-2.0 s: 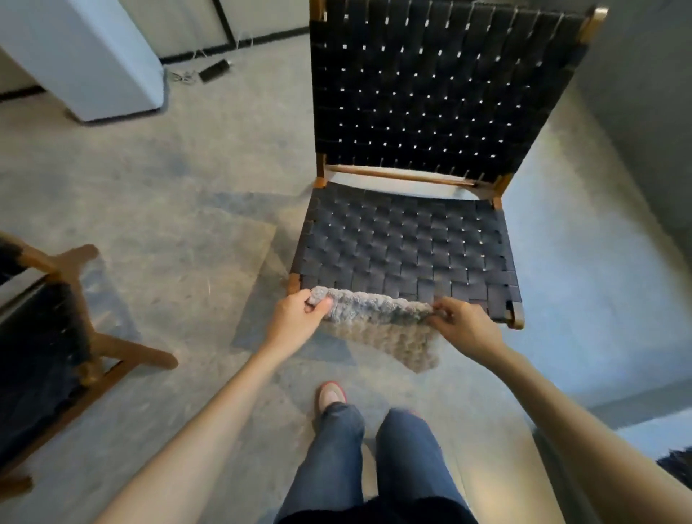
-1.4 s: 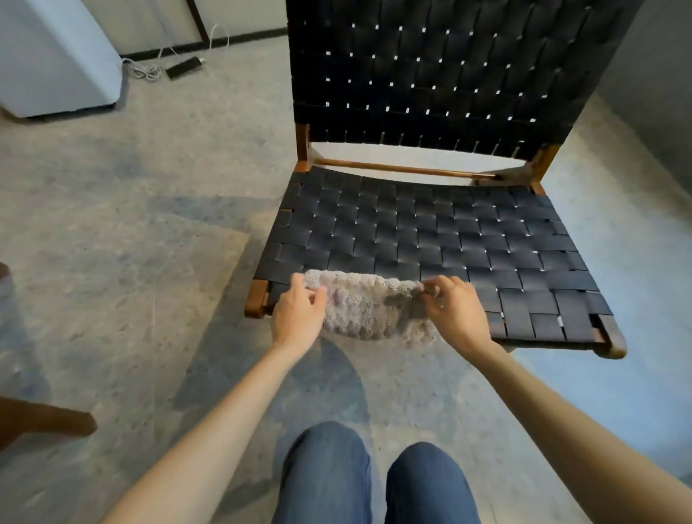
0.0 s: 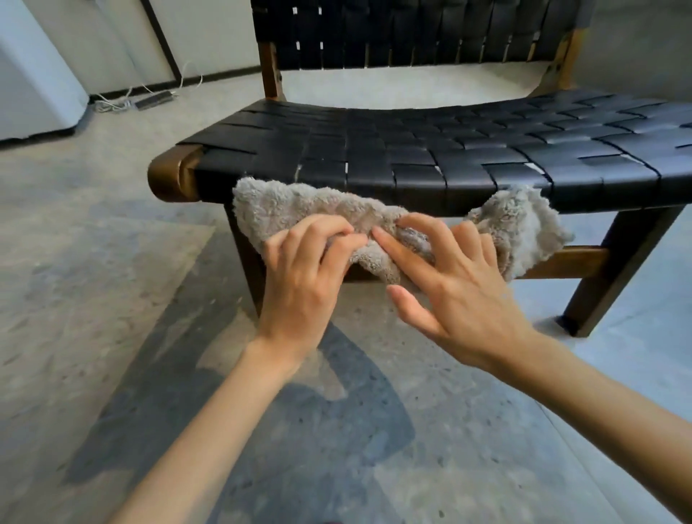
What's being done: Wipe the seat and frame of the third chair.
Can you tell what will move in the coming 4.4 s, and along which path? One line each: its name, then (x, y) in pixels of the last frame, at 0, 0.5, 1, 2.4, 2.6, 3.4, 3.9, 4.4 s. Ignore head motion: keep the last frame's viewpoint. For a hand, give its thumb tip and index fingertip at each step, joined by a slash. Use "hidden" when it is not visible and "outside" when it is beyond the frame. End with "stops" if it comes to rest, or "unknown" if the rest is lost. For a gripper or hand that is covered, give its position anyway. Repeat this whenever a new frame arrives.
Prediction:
light gray textured cleaning cloth: (384, 230) (283, 276) (254, 247) (269, 322) (266, 317) (302, 259) (326, 262) (446, 261)
left hand: (350, 243)/(358, 230) (221, 291)/(225, 280) (232, 247)/(223, 224) (264, 322)/(257, 302) (263, 317)/(250, 304) (273, 267)/(278, 248) (316, 272)/(292, 244) (428, 285)/(419, 243)
right hand: (385, 280)/(380, 228) (295, 305)/(245, 254) (272, 252)/(262, 228) (281, 329)/(267, 315) (287, 320)/(275, 307) (316, 277)/(314, 241) (346, 289)/(328, 241) (458, 280)/(455, 240)

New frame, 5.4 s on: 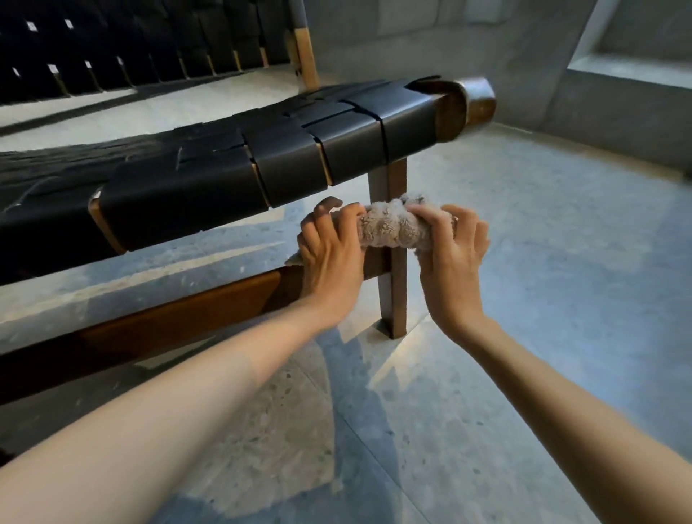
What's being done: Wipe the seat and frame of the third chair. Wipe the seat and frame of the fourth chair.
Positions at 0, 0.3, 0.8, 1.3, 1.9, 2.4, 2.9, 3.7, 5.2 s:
light gray textured cleaning cloth: (386, 226) (395, 209) (390, 177) (386, 230) (389, 286) (387, 305) (401, 314) (399, 336) hidden
left hand: (357, 246)/(352, 201) (377, 224)/(357, 197) (390, 184)/(370, 163) (396, 254)/(382, 216) (397, 304)/(385, 287) (386, 323)/(381, 297) (394, 323)/(392, 313) (381, 356)/(383, 321) unknown
right hand: (424, 241)/(417, 205) (419, 237)/(427, 194) (406, 182)/(392, 168) (406, 241)/(398, 217) (409, 292)/(395, 244) (399, 308)/(389, 276) (415, 326)/(401, 302) (417, 359)/(410, 329) unknown

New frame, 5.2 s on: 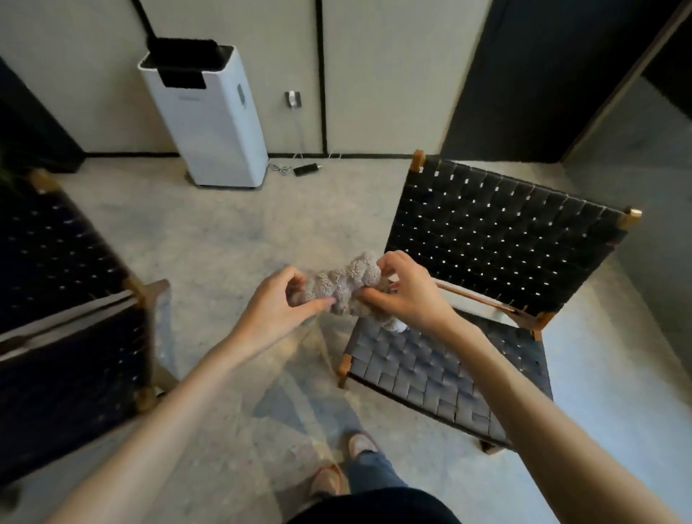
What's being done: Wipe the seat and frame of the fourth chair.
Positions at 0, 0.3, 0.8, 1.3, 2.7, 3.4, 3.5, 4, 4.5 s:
light gray textured cleaning cloth: (346, 290) (260, 309) (97, 383) outside outside outside outside (26, 416) (43, 413)
left hand: (335, 300)/(310, 292) (245, 336)/(219, 306) (17, 414)/(24, 416) outside outside outside outside outside outside
right hand: (356, 290)/(373, 277) (270, 283)/(276, 277) (103, 334)/(103, 334) outside outside (17, 378)/(17, 376) (33, 391)/(32, 393) (62, 388)/(63, 386) (91, 384)/(98, 365)

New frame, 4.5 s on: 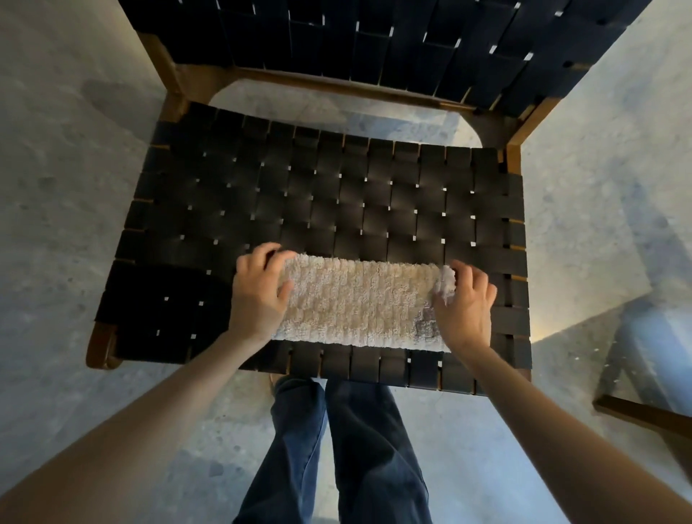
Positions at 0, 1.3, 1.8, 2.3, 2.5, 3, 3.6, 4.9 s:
light gray textured cleaning cloth: (362, 303) (304, 309) (156, 304) (150, 285) (166, 213) (200, 133) (146, 305) (229, 135)
left hand: (290, 280)/(290, 253) (178, 311)/(171, 277) (98, 330)/(92, 305) (87, 307)/(85, 279) (114, 268)/(106, 240) (152, 219)/(138, 189) (97, 334)/(88, 303) (186, 243)/(186, 214)
right hand: (436, 295)/(451, 265) (282, 330)/(299, 272) (126, 328)/(118, 276) (132, 295)/(122, 257) (154, 219)/(150, 180) (190, 129)/(201, 100) (125, 320)/(123, 276) (224, 139)/(242, 119)

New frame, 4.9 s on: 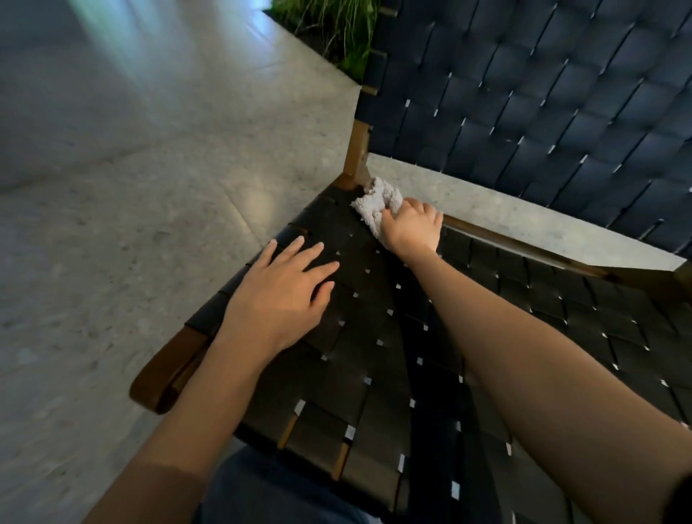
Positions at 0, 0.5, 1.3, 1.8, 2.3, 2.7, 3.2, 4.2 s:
light gray textured cleaning cloth: (387, 211) (370, 296) (402, 361) (426, 257) (452, 235) (438, 314) (445, 463) (493, 269)
left hand: (332, 275)/(340, 249) (317, 272)/(332, 252) (345, 275)/(352, 252) (385, 263)/(385, 236) (396, 275)/(402, 250) (392, 275)/(398, 253) (389, 287)/(393, 263) (451, 297)/(451, 270)
right hand: (387, 208)/(402, 203) (364, 297)/(368, 265) (400, 369)/(401, 314) (422, 257)/(433, 231) (451, 233)/(463, 224) (438, 317)/(444, 280) (409, 488)/(401, 395) (476, 269)/(483, 245)

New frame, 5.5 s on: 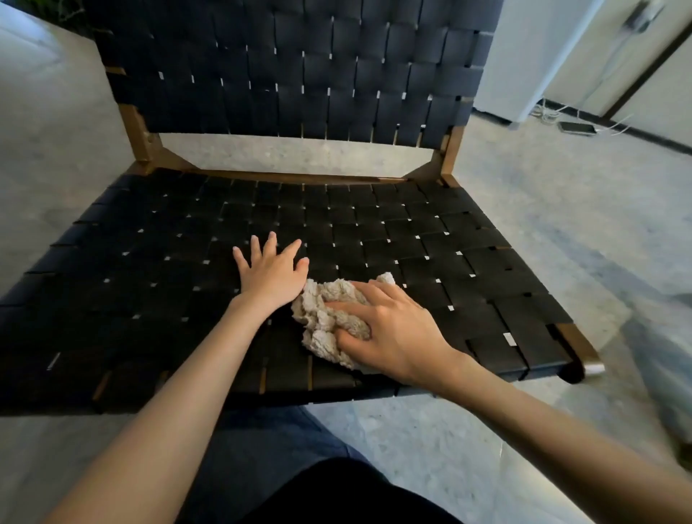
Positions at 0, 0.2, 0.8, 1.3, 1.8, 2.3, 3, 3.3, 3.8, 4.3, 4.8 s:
light gray textured cleaning cloth: (344, 319) (395, 323) (373, 221) (372, 188) (398, 200) (429, 290) (488, 283) (453, 230) (428, 188) (425, 217) (414, 207)
left hand: (304, 256)/(295, 235) (327, 264)/(321, 241) (332, 244)/(329, 222) (344, 231)/(338, 209) (348, 238)/(340, 215) (376, 275)/(366, 248) (417, 290)/(410, 261) (408, 269)/(401, 244) (398, 251)/(392, 226) (364, 253)/(365, 230) (271, 258)/(267, 234)
right hand: (337, 330)/(327, 307) (390, 334)/(376, 307) (362, 225)/(362, 205) (360, 187)/(368, 175) (389, 203)/(396, 189) (422, 296)/(418, 272) (476, 284)/(480, 251) (442, 228)/(450, 208) (417, 184)/(427, 173) (413, 219)/(415, 197) (389, 206)/(397, 186)

